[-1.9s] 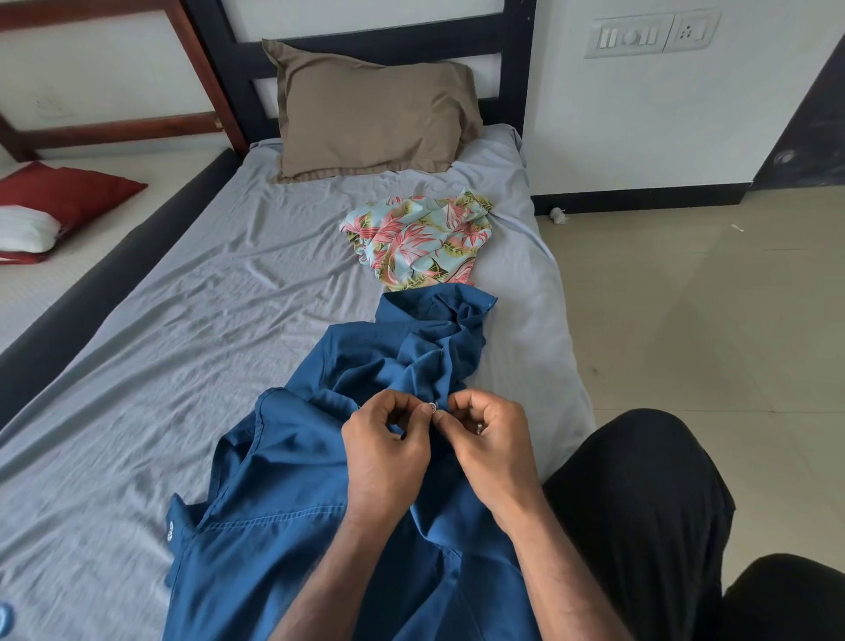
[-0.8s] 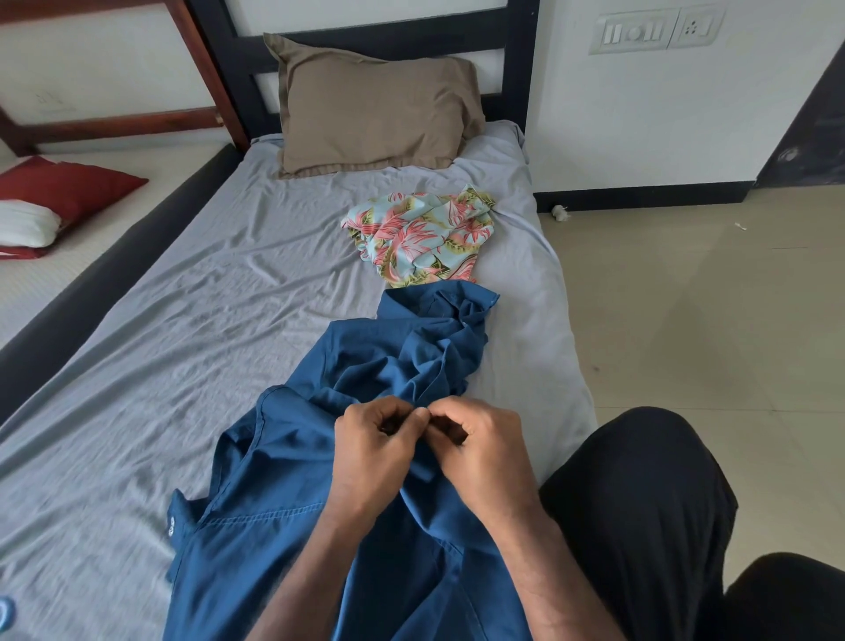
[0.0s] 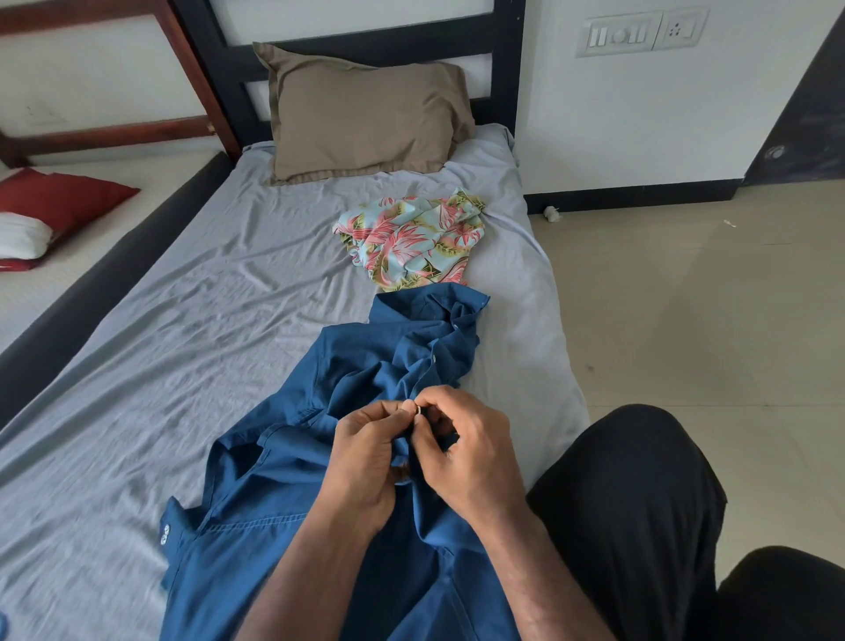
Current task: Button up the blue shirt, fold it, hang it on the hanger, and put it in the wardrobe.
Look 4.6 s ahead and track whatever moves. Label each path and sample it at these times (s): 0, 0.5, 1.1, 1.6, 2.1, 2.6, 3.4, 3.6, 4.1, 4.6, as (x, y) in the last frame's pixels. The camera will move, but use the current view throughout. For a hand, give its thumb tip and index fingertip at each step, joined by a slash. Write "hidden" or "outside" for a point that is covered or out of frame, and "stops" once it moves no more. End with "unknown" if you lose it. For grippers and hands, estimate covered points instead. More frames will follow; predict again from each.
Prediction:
blue button-up shirt: (330, 469) (332, 465) (355, 476) (367, 476) (373, 463) (332, 487) (323, 492) (323, 487) (324, 484) (394, 488)
left hand: (415, 406)/(424, 421) (412, 402)/(412, 434) (367, 395)/(350, 401) (297, 387)/(302, 395) (344, 353)/(360, 345) (415, 422)/(415, 412) (397, 417)/(397, 410) (411, 421)/(415, 413) (408, 424)/(405, 397) (396, 428)/(397, 429)
right hand: (416, 412)/(415, 406) (427, 405)/(429, 400) (385, 461)/(406, 445) (480, 394)/(474, 402) (434, 359)/(449, 377) (422, 415)/(422, 410) (422, 414)/(423, 417) (418, 417)/(421, 421) (429, 408)/(427, 415) (419, 419)/(415, 418)

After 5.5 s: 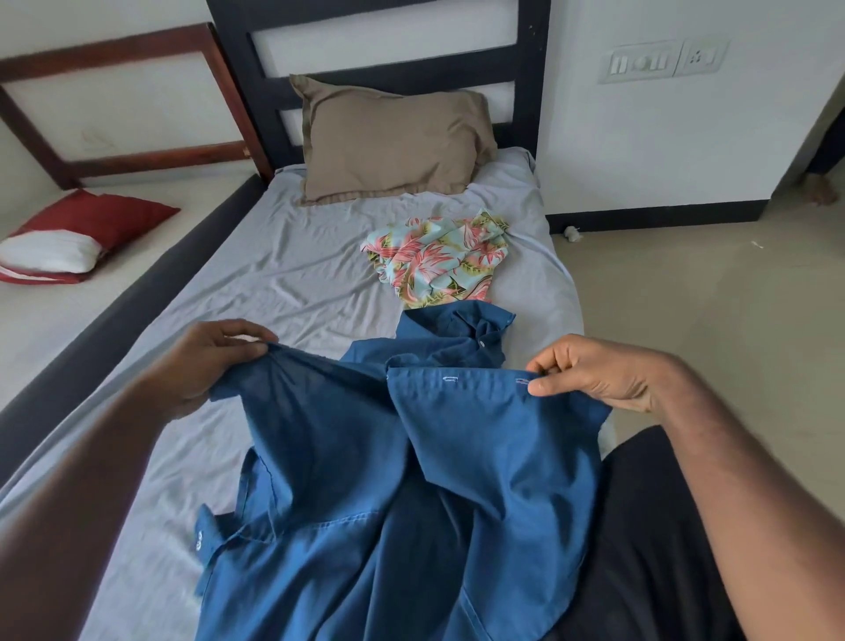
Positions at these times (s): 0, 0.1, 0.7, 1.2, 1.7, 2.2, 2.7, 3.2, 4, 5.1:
blue button-up shirt: (403, 482) (403, 477) (426, 506) (350, 501) (348, 503) (350, 502) (354, 498) (405, 490) (391, 462) (355, 484)
left hand: (263, 352)/(272, 350) (268, 330)/(270, 324) (433, 451)/(436, 429) (444, 448)/(451, 442) (440, 448)/(452, 445) (425, 459)/(448, 447) (436, 444)/(458, 457) (400, 403)/(403, 384) (366, 315)/(408, 352) (344, 335)/(361, 329)
right hand: (526, 392)/(523, 402) (517, 378)/(508, 380) (458, 445)/(453, 452) (456, 449)/(457, 453) (458, 450)/(453, 446) (449, 456)/(449, 447) (453, 455)/(454, 457) (474, 374)/(498, 358) (452, 367)/(457, 334) (390, 333)/(361, 309)

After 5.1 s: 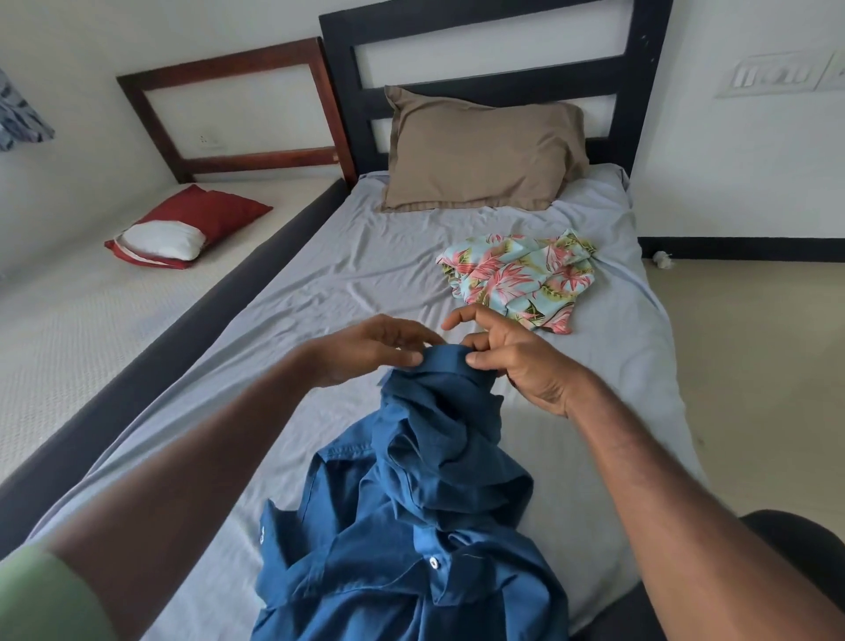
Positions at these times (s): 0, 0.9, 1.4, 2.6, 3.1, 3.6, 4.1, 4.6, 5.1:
blue button-up shirt: (422, 515) (419, 381) (445, 168) (359, 86) (406, 30) outside (396, 303) (449, 375) (461, 389)
left hand: (424, 357)/(440, 351) (402, 187)/(331, 181) outside/(405, 73) outside outside unknown
right hand: (472, 362)/(444, 333) (447, 173)/(463, 141) outside outside outside unknown

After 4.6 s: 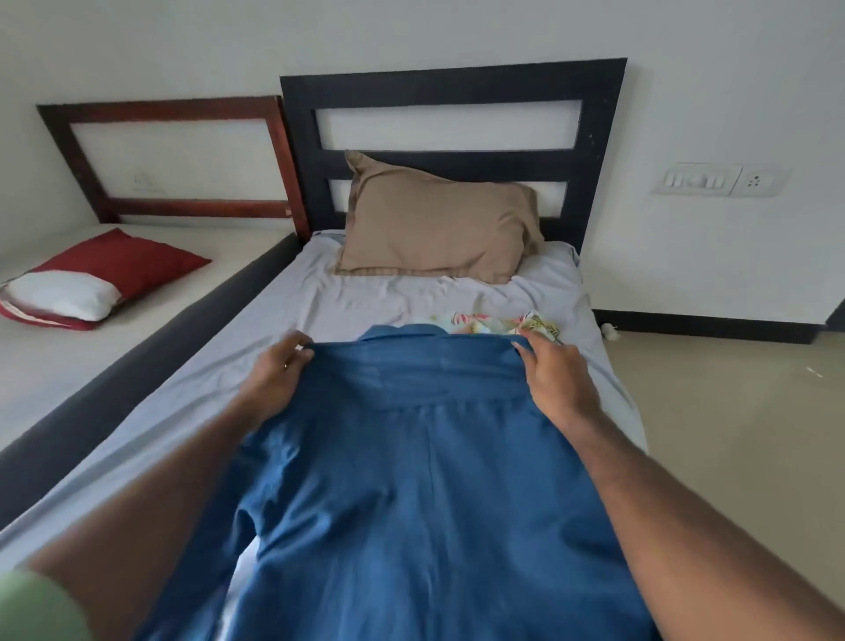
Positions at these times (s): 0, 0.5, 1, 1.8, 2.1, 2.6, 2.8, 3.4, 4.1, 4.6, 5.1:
blue button-up shirt: (416, 502) (425, 503) (433, 530) (456, 490) (456, 479) (433, 580) (420, 612) (427, 591) outside outside outside
left hand: (304, 356)/(311, 356) (317, 391)/(305, 410) (356, 412)/(343, 396) (543, 478)/(533, 382) (522, 383)/(517, 349) (497, 511)/(478, 481) (383, 610)/(345, 582) outside/(318, 595) outside outside outside
right hand: (519, 343)/(529, 351) (520, 392)/(526, 397) (559, 426)/(587, 433) (684, 377)/(698, 380) (606, 427)/(601, 408) (548, 526)/(591, 533) (556, 609)/(599, 595) outside/(587, 623) outside outside outside

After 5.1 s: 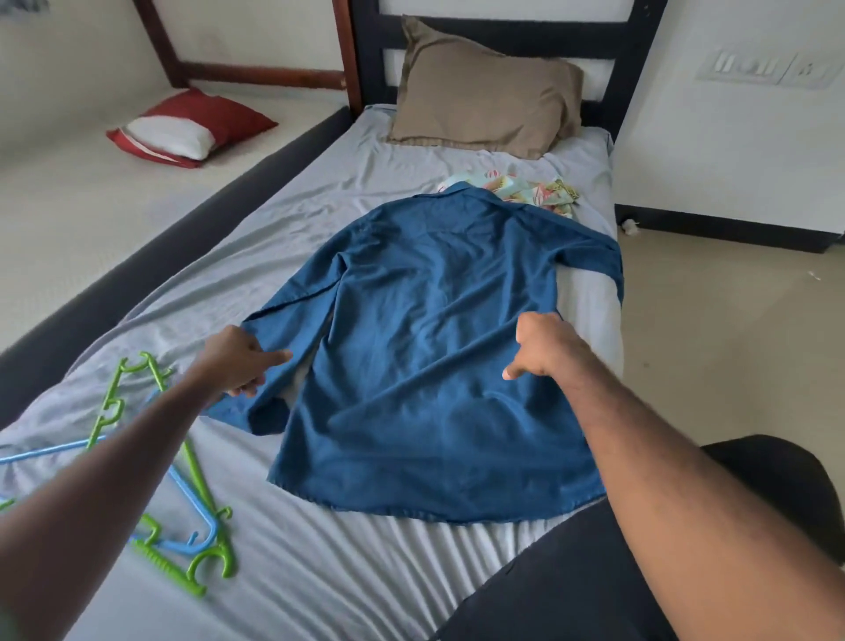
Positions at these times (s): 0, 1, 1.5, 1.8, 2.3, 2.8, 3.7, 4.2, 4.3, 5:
blue button-up shirt: (436, 344) (441, 319) (442, 307) (446, 308) (444, 305) (440, 285) (472, 308) (438, 319) (438, 324) (477, 325)
left hand: (291, 355)/(258, 382) (269, 321)/(254, 323) (157, 255)/(165, 241) (117, 351)/(129, 337) (97, 342)/(109, 327) (364, 178)/(373, 152) (390, 282)/(399, 275) (353, 335)/(352, 324) (337, 358)/(338, 344) (423, 427)/(412, 397)
right hand: (503, 381)/(525, 346) (346, 330)/(351, 311) (339, 330)/(350, 307) (331, 338)/(345, 315) (339, 340)/(322, 296) (356, 198)/(366, 198) (506, 238)/(505, 247) (400, 254)/(393, 247) (387, 264)/(387, 250) (398, 306)/(414, 262)

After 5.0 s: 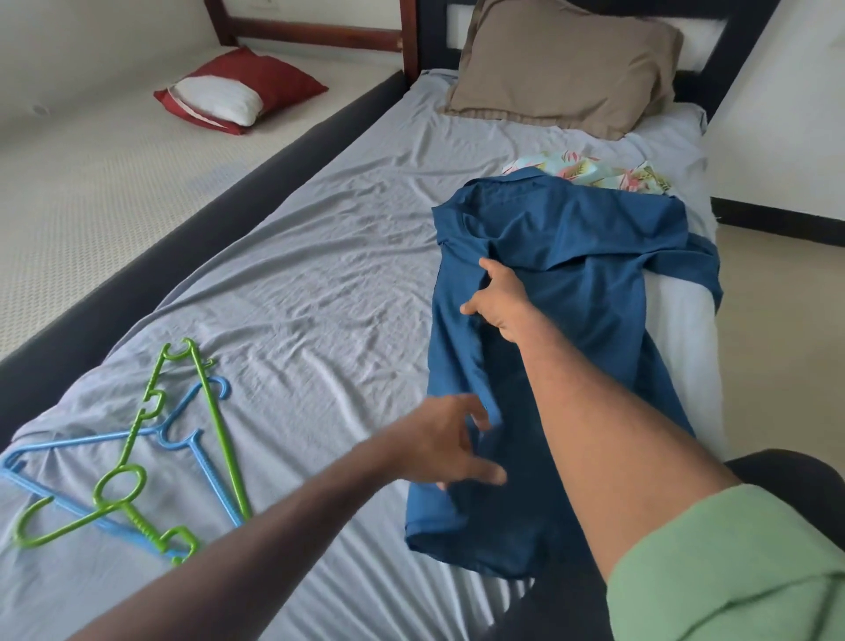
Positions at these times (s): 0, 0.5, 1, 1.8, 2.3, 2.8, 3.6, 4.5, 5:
blue button-up shirt: (554, 344) (540, 353) (540, 296) (543, 290) (557, 295) (546, 311) (537, 346) (548, 343) (555, 342)
left hand: (501, 476)/(483, 432) (445, 304)/(438, 284) (483, 236)/(454, 212) (485, 266)/(462, 219) (491, 277)/(465, 215) (450, 276)/(449, 267) (462, 370)/(463, 369) (649, 349)/(630, 352) (673, 322)/(643, 356)
right hand: (462, 312)/(483, 262) (498, 286)/(505, 268) (566, 212)/(552, 217) (582, 190)/(600, 187) (582, 228)/(591, 230) (496, 375)/(500, 349) (536, 414)/(500, 388) (711, 366)/(681, 358) (675, 354)/(655, 351)

